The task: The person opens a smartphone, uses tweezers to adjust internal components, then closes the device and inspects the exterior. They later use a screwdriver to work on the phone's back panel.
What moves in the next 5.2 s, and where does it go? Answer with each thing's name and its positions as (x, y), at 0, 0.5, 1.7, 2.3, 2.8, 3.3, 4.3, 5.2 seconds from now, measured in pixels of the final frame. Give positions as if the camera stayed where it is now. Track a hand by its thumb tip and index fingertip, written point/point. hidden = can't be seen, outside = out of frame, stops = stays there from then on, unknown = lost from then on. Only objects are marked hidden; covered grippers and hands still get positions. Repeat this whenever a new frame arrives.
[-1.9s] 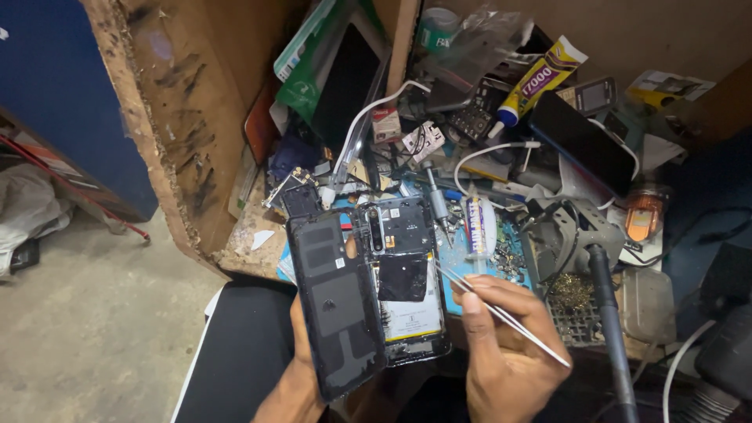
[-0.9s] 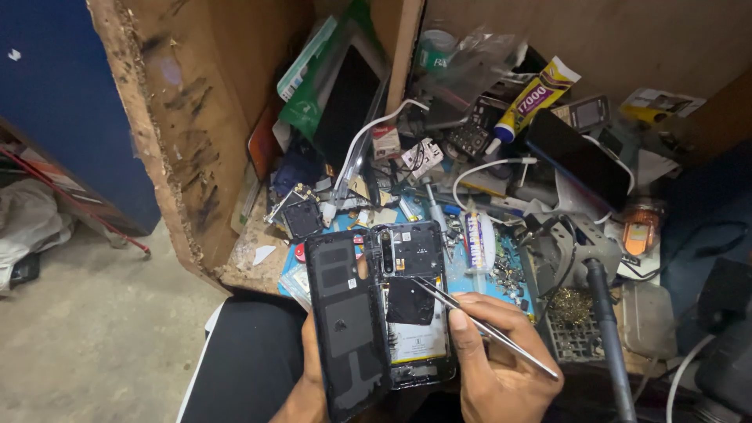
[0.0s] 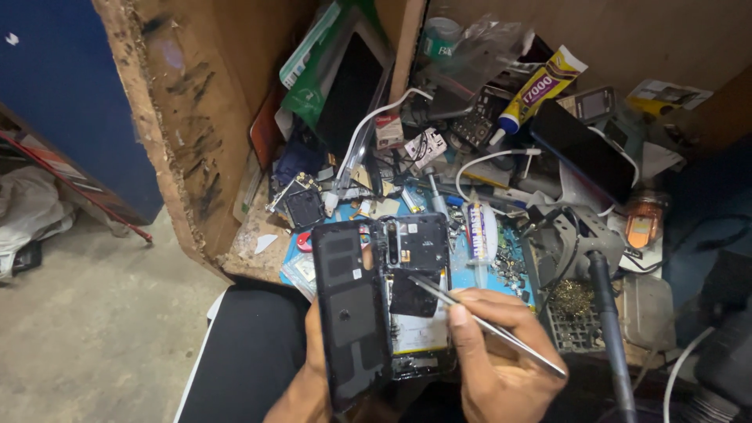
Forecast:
dark blue smartphone with loose back cover: (405, 297) (413, 307) (414, 308) (415, 310) (416, 310) (414, 309) (431, 327) (429, 320)
metal tweezers: (486, 325) (490, 323) (489, 325) (489, 323) (490, 322) (502, 320) (498, 325) (526, 327)
left hand: (339, 273)/(383, 254) (347, 279)/(392, 260) (346, 279)/(397, 263) (355, 280)/(395, 262) (355, 283)/(397, 262) (347, 286)/(389, 264) (380, 294)/(423, 276) (363, 285)/(414, 272)
right hand: (461, 310)/(465, 304) (462, 306)/(470, 296) (458, 307)/(466, 297) (459, 305)/(469, 293) (461, 302)/(470, 290) (474, 301)/(485, 289) (470, 309)/(481, 296) (497, 300)/(508, 295)

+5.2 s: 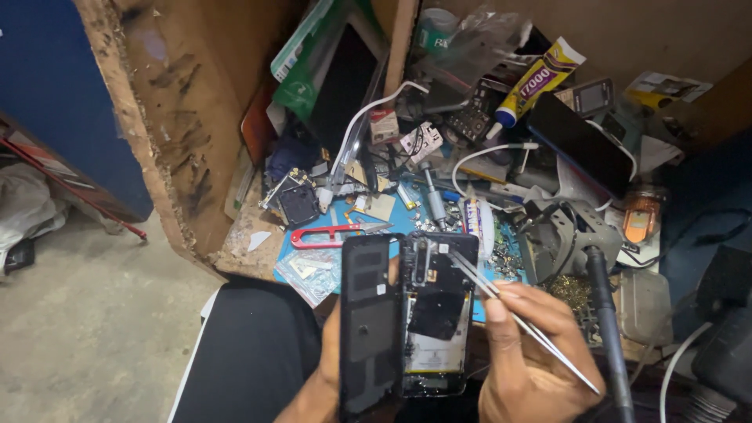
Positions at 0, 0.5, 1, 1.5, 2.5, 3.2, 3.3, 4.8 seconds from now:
dark blue smartphone with loose back cover: (425, 316) (406, 303) (406, 301) (409, 302) (408, 302) (403, 299) (401, 298) (392, 287)
metal tweezers: (523, 323) (454, 337) (434, 358) (434, 356) (414, 368) (407, 377) (406, 379) (411, 400)
left hand: (359, 282)/(410, 268) (344, 298)/(373, 273) (336, 291)/(373, 272) (341, 285)/(379, 270) (339, 289)/(372, 287) (356, 382)/(310, 311) (350, 385)/(307, 312) (317, 283)/(356, 279)
right hand: (494, 296)/(505, 291) (424, 326)/(430, 315) (396, 352)/(407, 339) (397, 352)/(405, 338) (382, 368)/(384, 357) (379, 388)/(378, 372) (381, 388)/(379, 374) (382, 413)/(388, 403)

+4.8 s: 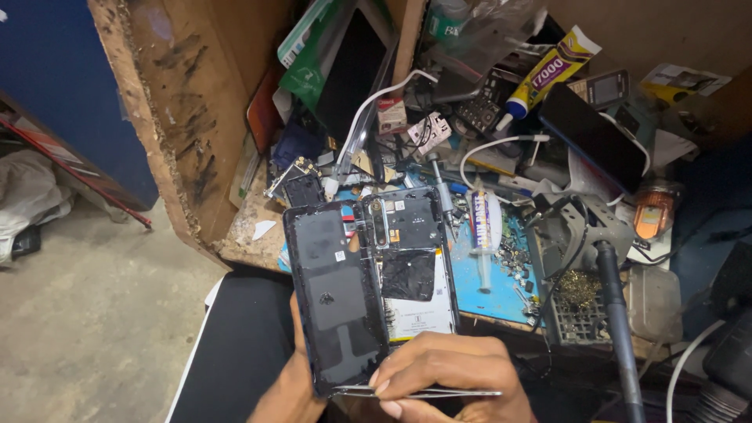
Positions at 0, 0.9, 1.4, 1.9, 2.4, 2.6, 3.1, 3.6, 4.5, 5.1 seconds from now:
dark blue smartphone with loose back cover: (396, 280) (396, 281) (384, 270) (359, 254) (378, 269) (389, 275) (390, 277) (396, 281) (400, 279) (402, 276)
metal tweezers: (415, 392) (464, 354) (510, 299) hidden hidden hidden (413, 235) stops
left hand: (321, 274)/(360, 271) (328, 261)/(370, 246) (302, 260)/(345, 239) (269, 249)/(318, 218) (288, 265)/(340, 236) (314, 253)/(363, 242) (353, 245)/(366, 224) (358, 250)/(329, 199) (363, 248)/(359, 238) (364, 250)/(357, 239)
right hand: (385, 404)/(391, 394) (433, 356)/(436, 351) (480, 291)/(484, 269) (426, 271)/(430, 231) (462, 269)/(453, 247) (452, 279)/(434, 260) (459, 284)/(423, 268) (430, 305)/(443, 270) (455, 290)/(452, 277) (446, 291)/(447, 277)

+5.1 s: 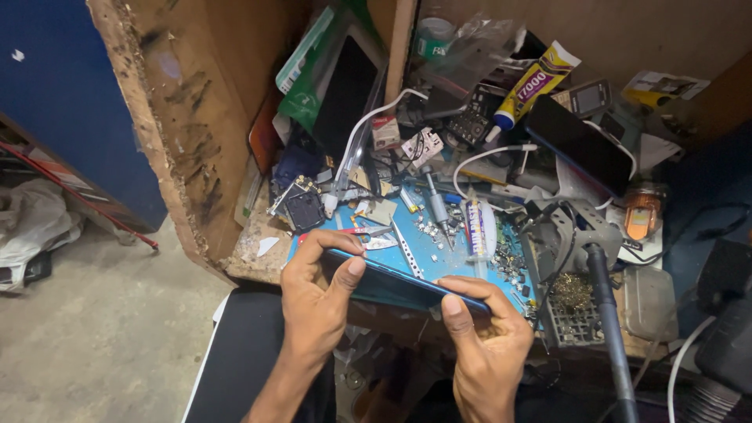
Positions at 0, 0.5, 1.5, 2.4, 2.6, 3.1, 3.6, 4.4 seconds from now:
dark blue smartphone with loose back cover: (402, 286) (405, 281) (426, 284) (430, 287) (433, 284) (421, 320) (431, 320) (437, 331)
left hand: (364, 261)/(357, 251) (371, 251)/(361, 245) (354, 267)/(366, 244) (348, 244)/(367, 232) (383, 256)/(378, 208) (404, 286)/(383, 238) (382, 269)/(388, 241) (407, 288)/(389, 265)
right hand: (446, 299)/(447, 284) (452, 291)/(453, 279) (494, 296)/(476, 280) (493, 288)/(489, 279) (500, 288)/(488, 279) (437, 309)/(431, 306) (451, 306)/(440, 304) (461, 316)/(448, 293)

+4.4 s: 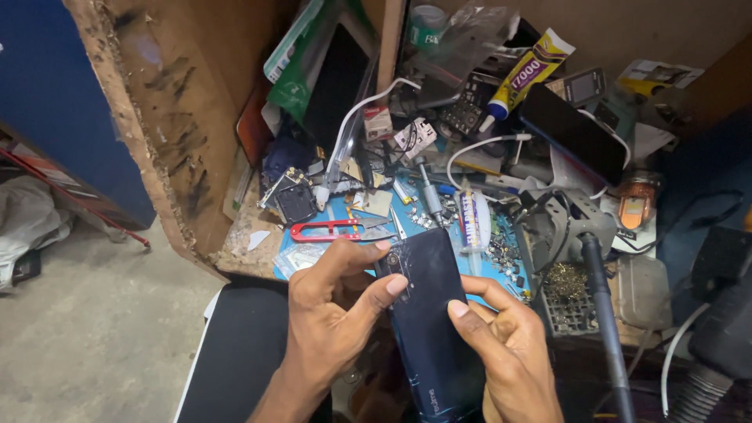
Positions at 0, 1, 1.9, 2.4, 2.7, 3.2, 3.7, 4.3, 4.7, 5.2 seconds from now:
dark blue smartphone with loose back cover: (431, 323) (403, 330) (419, 345) (416, 341) (420, 343) (445, 317) (433, 307) (429, 322) (418, 315) (418, 326)
left hand: (400, 280)/(383, 257) (369, 268)/(439, 261) (387, 286)/(437, 276) (384, 283)/(429, 269) (388, 281)/(435, 271) (417, 309)/(448, 292) (414, 303)/(427, 292) (433, 319)/(418, 303) (414, 306)/(400, 301) (406, 282)/(403, 278)
right hand: (456, 308)/(443, 285) (438, 299)/(479, 261) (416, 337)/(436, 258) (416, 340)/(434, 258) (417, 344)/(436, 264) (460, 309)/(470, 280) (458, 298)/(454, 277) (455, 317)/(457, 304) (429, 319)/(424, 292) (435, 295)/(429, 303)

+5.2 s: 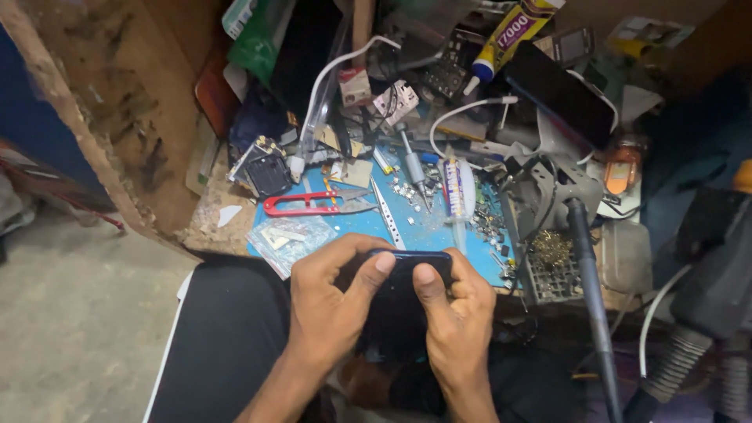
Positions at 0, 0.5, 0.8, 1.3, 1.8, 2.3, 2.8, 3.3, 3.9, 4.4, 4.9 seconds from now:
dark blue smartphone with loose back cover: (402, 300) (379, 298) (378, 291) (383, 266) (393, 267) (393, 282) (395, 284) (401, 285) (405, 292) stops
left hand: (389, 255)/(386, 251) (344, 229)/(345, 243) (333, 222)/(348, 231) (363, 236)/(364, 238) (358, 241)/(371, 219) (360, 252)/(362, 246) (360, 256)/(364, 246) (374, 261)/(373, 243) (390, 269)/(393, 249) (391, 277)/(392, 257) (383, 266)/(390, 260)
right hand: (419, 267)/(413, 276) (399, 280)/(391, 259) (391, 292)/(384, 278) (399, 260)/(393, 251) (409, 264)/(403, 231) (410, 271)/(403, 232) (400, 271)/(402, 237) (392, 279)/(408, 238) (418, 265)/(410, 245) (411, 273)/(407, 246) (415, 274)/(408, 247)

